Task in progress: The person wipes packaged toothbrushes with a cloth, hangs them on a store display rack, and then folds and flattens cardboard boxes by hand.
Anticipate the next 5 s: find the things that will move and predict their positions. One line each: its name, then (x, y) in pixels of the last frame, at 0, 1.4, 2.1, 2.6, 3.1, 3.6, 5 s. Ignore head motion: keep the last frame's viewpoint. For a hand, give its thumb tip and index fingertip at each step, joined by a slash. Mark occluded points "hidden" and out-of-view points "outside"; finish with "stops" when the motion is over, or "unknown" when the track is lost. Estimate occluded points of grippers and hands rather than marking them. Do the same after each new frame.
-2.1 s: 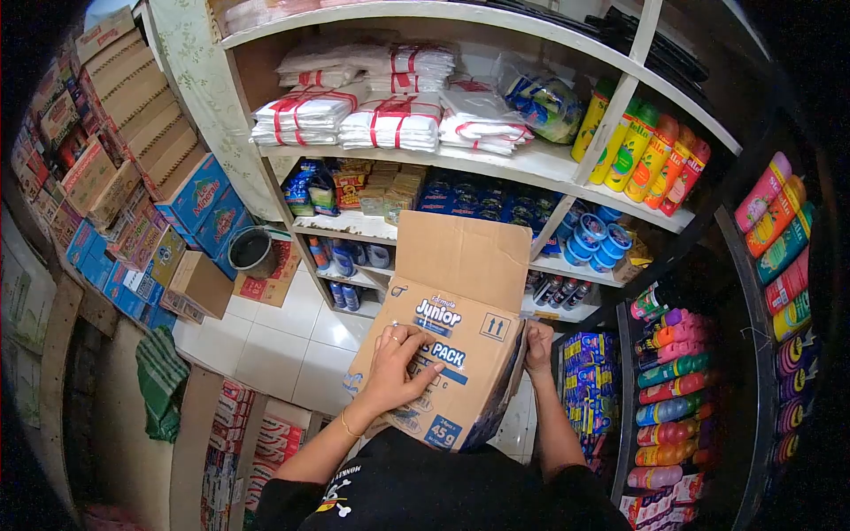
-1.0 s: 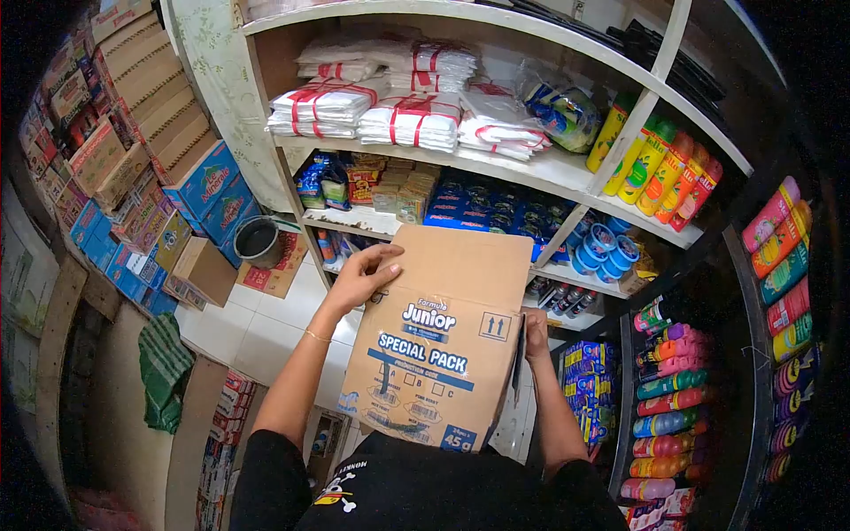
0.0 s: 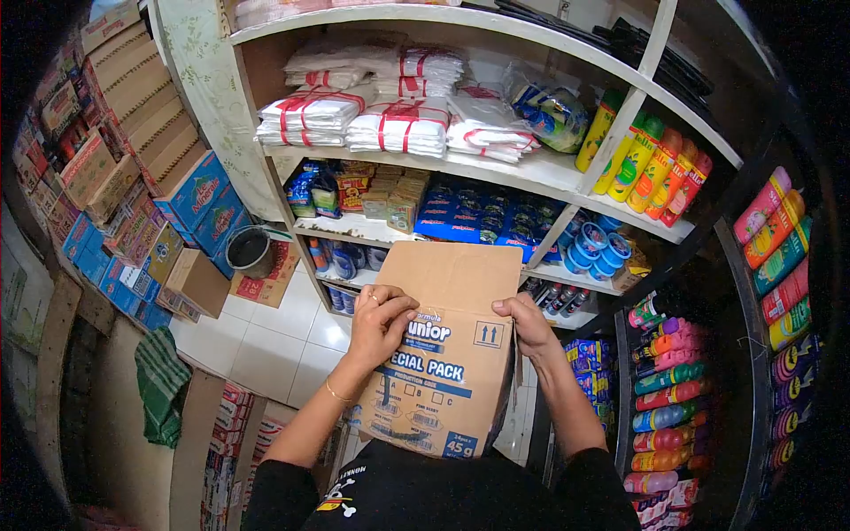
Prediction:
brown Formula Junior cardboard box: (436, 358) (431, 304) (444, 338) (457, 264) (437, 274) (443, 335) (472, 433)
left hand: (409, 313)/(412, 304) (355, 273)/(384, 283) (369, 341)/(404, 344) (311, 382)/(328, 336) (343, 326)/(356, 315) (334, 331)/(351, 325) (402, 397)/(409, 398)
right hand: (497, 302)/(478, 305) (529, 321)/(503, 309) (504, 374)/(483, 357) (512, 337)/(497, 311) (478, 347)/(462, 335) (565, 361)/(564, 366) (491, 397)/(502, 374)

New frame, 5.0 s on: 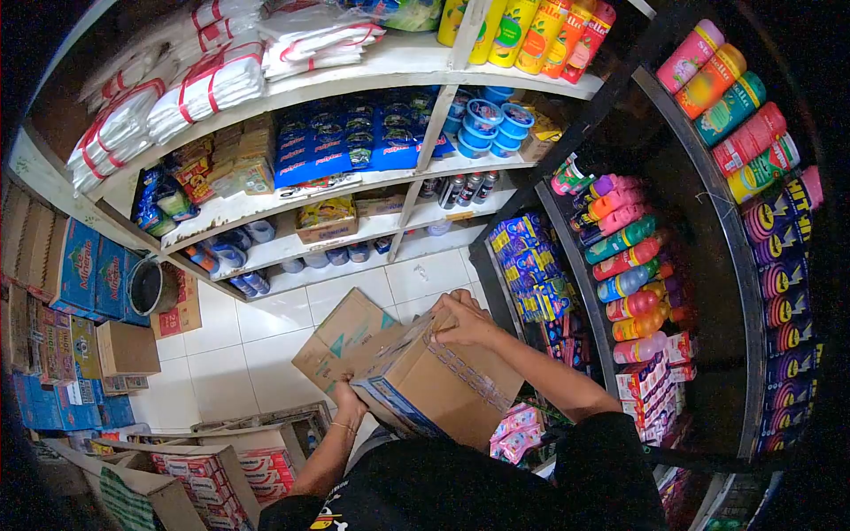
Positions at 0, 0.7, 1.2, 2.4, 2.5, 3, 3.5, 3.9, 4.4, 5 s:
brown Formula Junior cardboard box: (436, 380) (422, 381) (405, 380) (385, 389) (384, 392) (375, 390) (370, 393) (373, 390) (376, 390) (388, 387)
torn strip of printed packing tape: hidden hidden hidden (384, 376) (381, 376) (339, 383) (339, 387) (331, 378) (333, 369) (338, 372)
left hand: (348, 370)/(356, 367) (377, 372)/(364, 352) (403, 392)/(392, 371) (374, 368)/(383, 357) (372, 374)/(383, 366) (330, 391)/(338, 382) (331, 391)/(336, 385) (326, 376)/(334, 368) (328, 361)/(331, 371) (332, 365)/(330, 371)
right hand: (437, 341)/(438, 309) (422, 357)/(417, 320) (417, 363)/(409, 328) (413, 374)/(388, 332) (408, 373)/(385, 338) (401, 353)/(387, 335) (397, 357)/(379, 342) (402, 356)/(386, 339) (388, 359)/(385, 336) (386, 354)/(386, 329)

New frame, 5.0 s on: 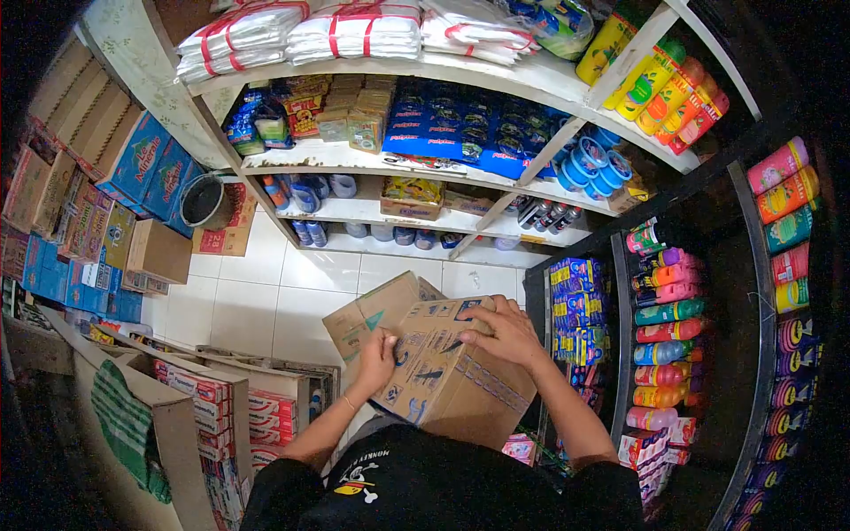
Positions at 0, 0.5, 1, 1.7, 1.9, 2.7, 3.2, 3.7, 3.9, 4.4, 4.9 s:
brown Formula Junior cardboard box: (449, 372) (428, 368) (442, 367) (441, 366) (443, 366) (442, 368) (436, 368) (430, 368) (427, 373) (431, 381) (433, 391)
torn strip of printed packing tape: (397, 344) (408, 268) (365, 343) hidden hidden hidden hidden hidden hidden hidden hidden
left hand: (394, 335)/(389, 340) (404, 248)/(395, 232) (365, 354)/(366, 343) (429, 369)/(437, 356) (433, 360)/(436, 348) (445, 357)/(452, 343) (428, 342)/(429, 334) (409, 365)/(410, 344) (406, 336)/(408, 316) (418, 309)/(424, 308) (397, 321)/(406, 318)
right hand: (462, 340)/(465, 318) (434, 335)/(436, 317) (474, 337)/(473, 317) (475, 331)/(472, 316) (477, 320)/(470, 312) (461, 312)/(462, 305) (436, 304)/(439, 298) (433, 350)/(419, 311) (429, 357)/(416, 312) (430, 367)/(420, 334) (409, 370)/(406, 341)

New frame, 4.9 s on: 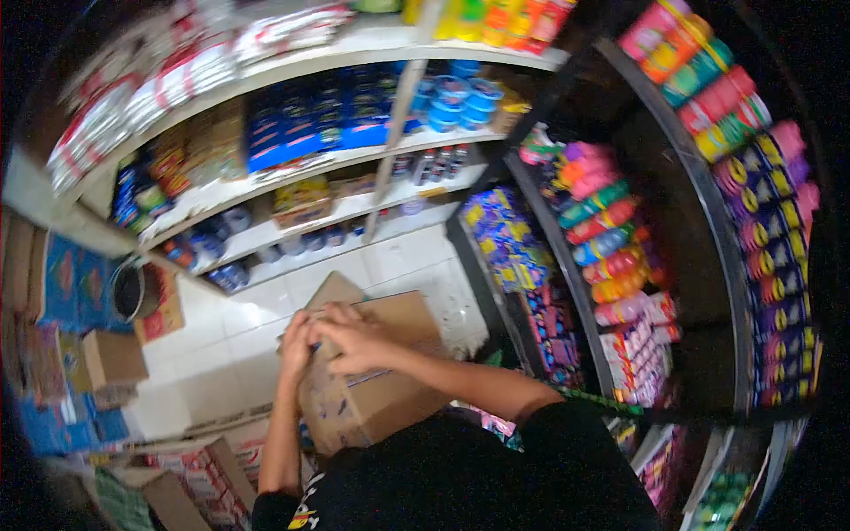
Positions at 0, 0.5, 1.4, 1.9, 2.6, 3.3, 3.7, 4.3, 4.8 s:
brown Formula Junior cardboard box: (369, 374) (368, 379) (396, 373) (433, 380) (445, 393) (432, 404) (417, 409) (408, 419) (415, 419)
left hand: (309, 323)/(316, 316) (339, 312)/(345, 319) (382, 308)/(376, 310) (418, 314)/(409, 317) (435, 322)/(421, 327) (425, 328)/(409, 330) (436, 340)/(414, 330) (434, 347)/(415, 333) (437, 357)/(418, 337)
right hand: (335, 364)/(319, 339) (360, 363)/(347, 327) (425, 365)/(418, 358) (462, 365)/(461, 359) (469, 368)/(471, 366) (479, 408)/(476, 386) (469, 403)/(463, 383) (468, 409)/(469, 396) (505, 374)/(509, 371)

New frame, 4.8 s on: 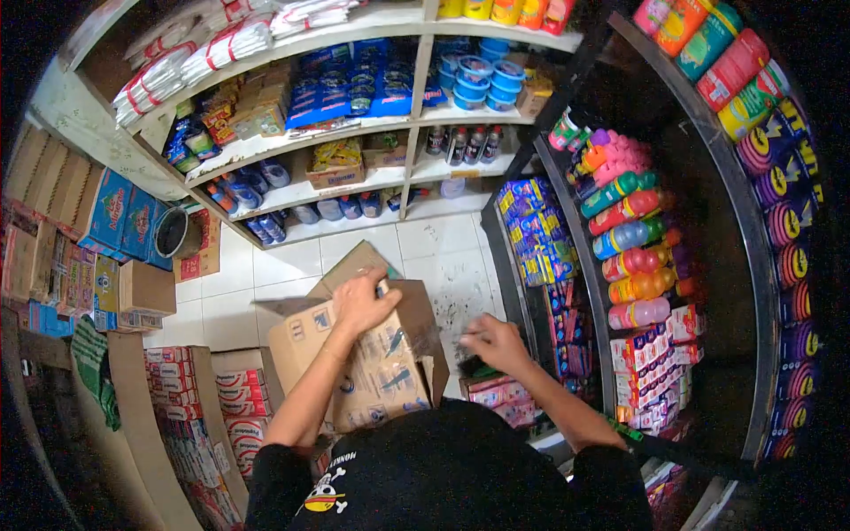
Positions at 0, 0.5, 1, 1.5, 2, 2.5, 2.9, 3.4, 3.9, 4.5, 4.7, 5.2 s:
brown Formula Junior cardboard box: (361, 353) (379, 346) (386, 346) (387, 344) (384, 349) (383, 352) (372, 343) (376, 325) (386, 344) (376, 349) stops
left hand: (394, 293)/(383, 273) (409, 287)/(398, 272) (410, 288)/(402, 277) (412, 285)/(403, 273) (403, 289)/(394, 277) (409, 293)/(405, 274) (397, 305)/(400, 269) (392, 330)/(392, 321) (398, 338)/(394, 334) (377, 340)/(375, 339) (380, 339)/(377, 338) (388, 347)/(384, 345)
right hand: (471, 337)/(479, 337) (438, 359)/(442, 350) (432, 354)/(425, 328) (431, 352)/(423, 337) (423, 351)/(428, 345) (422, 357)/(429, 351) (420, 331)/(419, 328) (403, 322)/(407, 320) (398, 337)/(405, 335) (397, 349)/(400, 341) (388, 333)/(393, 328) (395, 339)/(394, 335)

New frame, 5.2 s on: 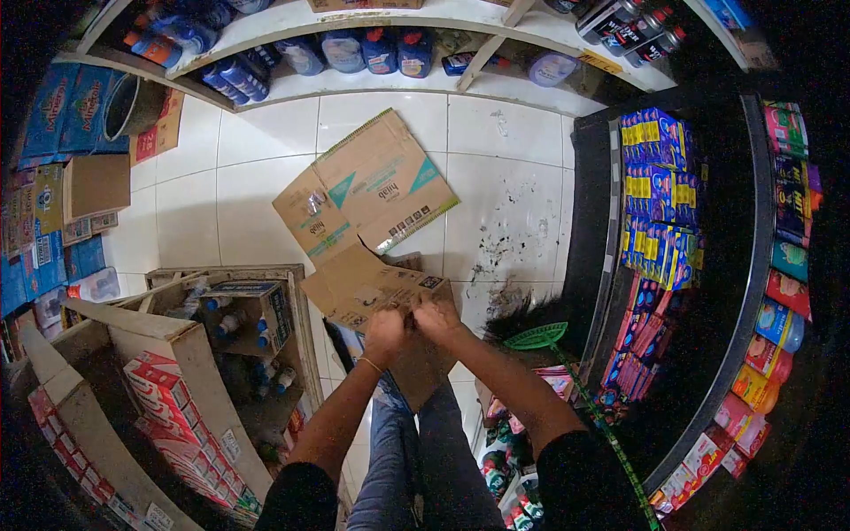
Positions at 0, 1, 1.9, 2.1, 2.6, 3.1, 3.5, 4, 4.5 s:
brown Formula Junior cardboard box: (388, 321) (385, 323) (394, 318) (393, 321) (386, 320) (382, 322) (386, 323) (360, 339) (345, 469)
left hand: (404, 323)/(397, 316) (419, 352)/(422, 342) (440, 368)/(448, 347) (437, 371)/(444, 351) (422, 357)/(427, 337) (393, 348)/(399, 335) (382, 357)/(380, 349) (351, 380)/(350, 371) (327, 459)/(312, 436)
right hand: (419, 306)/(417, 295) (436, 324)/(439, 320) (452, 332)/(445, 328) (441, 327)/(440, 321) (479, 329)/(475, 334) (431, 325)/(427, 297) (420, 335)/(412, 322) (378, 370)/(366, 340) (373, 467)/(356, 400)

